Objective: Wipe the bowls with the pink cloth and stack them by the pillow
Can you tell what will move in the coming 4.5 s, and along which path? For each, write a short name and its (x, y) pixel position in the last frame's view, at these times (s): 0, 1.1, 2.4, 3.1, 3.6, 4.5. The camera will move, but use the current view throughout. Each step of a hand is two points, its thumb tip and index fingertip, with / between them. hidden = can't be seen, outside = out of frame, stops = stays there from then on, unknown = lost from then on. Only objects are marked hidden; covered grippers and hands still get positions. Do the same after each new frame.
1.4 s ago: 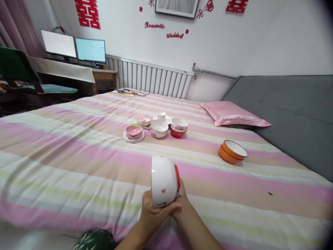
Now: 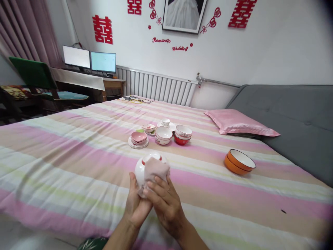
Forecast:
white bowl with red rim: (150, 172) (167, 196) (163, 197) stops
pink cloth: (156, 174) (191, 192) (189, 194) stops
left hand: (137, 173)/(154, 169) (148, 175)/(170, 175) (145, 174)/(167, 173) stops
right hand: (155, 200)/(147, 190) (182, 169)/(173, 166) (178, 170)/(175, 163) stops

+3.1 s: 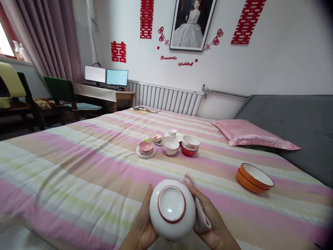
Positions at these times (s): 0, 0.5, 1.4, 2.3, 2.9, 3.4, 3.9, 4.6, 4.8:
white bowl with red rim: (172, 210) (172, 210) (171, 210) (181, 195) (169, 190) (170, 196) (172, 200) (172, 197) (174, 197)
pink cloth: (200, 210) (199, 211) (199, 211) (200, 199) (157, 219) (188, 188) (177, 194) (173, 197) (175, 196)
left hand: (155, 185)/(177, 187) (154, 184)/(176, 186) (154, 184)/(175, 186) (156, 186)/(166, 184) (161, 190)/(159, 193) (162, 191)/(163, 187) (165, 191)/(167, 189) (166, 194)/(167, 189) (171, 200)/(170, 191)
right hand: (188, 183)/(184, 176) (186, 182)/(182, 175) (187, 183)/(183, 176) (187, 189)/(190, 179) (166, 230)/(154, 203) (192, 196)/(191, 183) (183, 191)/(184, 188) (177, 202)/(181, 185) (174, 201)/(182, 183)

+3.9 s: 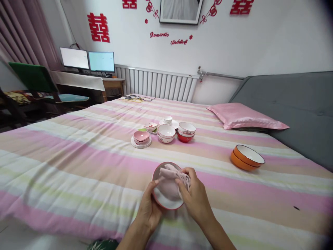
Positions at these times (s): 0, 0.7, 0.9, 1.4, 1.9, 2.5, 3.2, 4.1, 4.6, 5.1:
white bowl with red rim: (169, 187) (168, 185) (170, 184) (179, 190) (173, 186) (171, 183) (162, 180) (162, 180) (165, 179) (161, 178)
pink cloth: (173, 181) (170, 184) (171, 183) (168, 199) (169, 193) (164, 200) (161, 202) (160, 209) (167, 209) (168, 189)
left hand: (161, 179)/(163, 176) (162, 182)/(163, 177) (168, 188)/(166, 179) (167, 188)/(170, 185) (165, 186)/(167, 181) (163, 185)/(165, 181) (155, 178)/(156, 173) (156, 185)/(153, 173) (165, 188)/(158, 181) (156, 178)/(155, 173)
right hand: (179, 178)/(181, 174) (174, 188)/(177, 172) (171, 188)/(178, 170) (171, 198)/(163, 199) (168, 196)/(165, 185) (162, 200)/(154, 192) (167, 206)/(152, 197) (163, 207)/(149, 197) (161, 199)/(153, 200) (172, 186)/(163, 182)

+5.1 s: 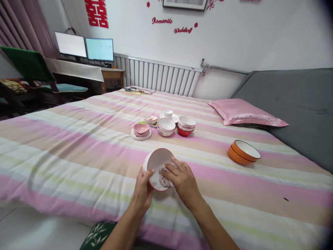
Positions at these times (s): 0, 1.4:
white bowl with red rim: (159, 169) (175, 187)
pink cloth: (166, 178) (187, 171)
left hand: (154, 168)/(153, 164) (170, 192)/(171, 174)
right hand: (169, 176)/(161, 173) (186, 175)/(175, 164)

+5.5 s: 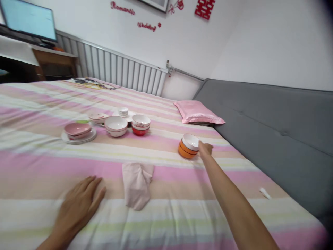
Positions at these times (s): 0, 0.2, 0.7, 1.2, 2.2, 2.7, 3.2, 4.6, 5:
pink cloth: (137, 183) (137, 183) (137, 183) (137, 183) (140, 185) (138, 173) (108, 199) (115, 190) (115, 193)
white bowl with red rim: (116, 124) (116, 124) (116, 124) (111, 129) (80, 179) (89, 187) (98, 192) (87, 192) (97, 186)
left hand: (103, 190)/(100, 181) (101, 192)/(99, 182) (94, 196)/(92, 183) (90, 194)/(91, 183) (53, 187)/(58, 181) (62, 189)/(74, 181) (77, 195)/(83, 191) (64, 190)/(78, 182) (65, 217)/(79, 184)
right hand: (197, 140)/(200, 141) (187, 136)/(191, 135) (106, 136)/(109, 131) (101, 134)/(104, 131) (135, 183)/(140, 183) (123, 171)/(123, 170) outside/(60, 205) (80, 212)/(67, 205) (66, 224)/(56, 204)

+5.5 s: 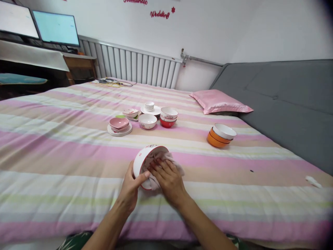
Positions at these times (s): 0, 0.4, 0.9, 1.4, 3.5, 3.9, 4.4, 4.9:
pink cloth: (165, 167) (165, 172) (162, 166) (185, 149) (177, 170) (170, 173) (165, 174) (171, 174)
white bowl with red rim: (151, 165) (153, 166) (143, 163) (154, 172) (164, 167) (161, 187) (152, 175) (159, 167)
left hand: (151, 170)/(145, 157) (152, 172)/(145, 160) (144, 165)/(137, 157) (155, 174)/(147, 161) (158, 177)/(153, 154) (156, 187)/(161, 169) (147, 179)/(146, 162) (159, 178)/(147, 157)
right hand: (157, 175)/(149, 168) (152, 184)/(141, 173) (162, 174)/(157, 159) (190, 151)/(181, 145) (173, 160)/(169, 158) (168, 170)/(161, 160) (159, 166)/(156, 165) (164, 165)/(161, 161)

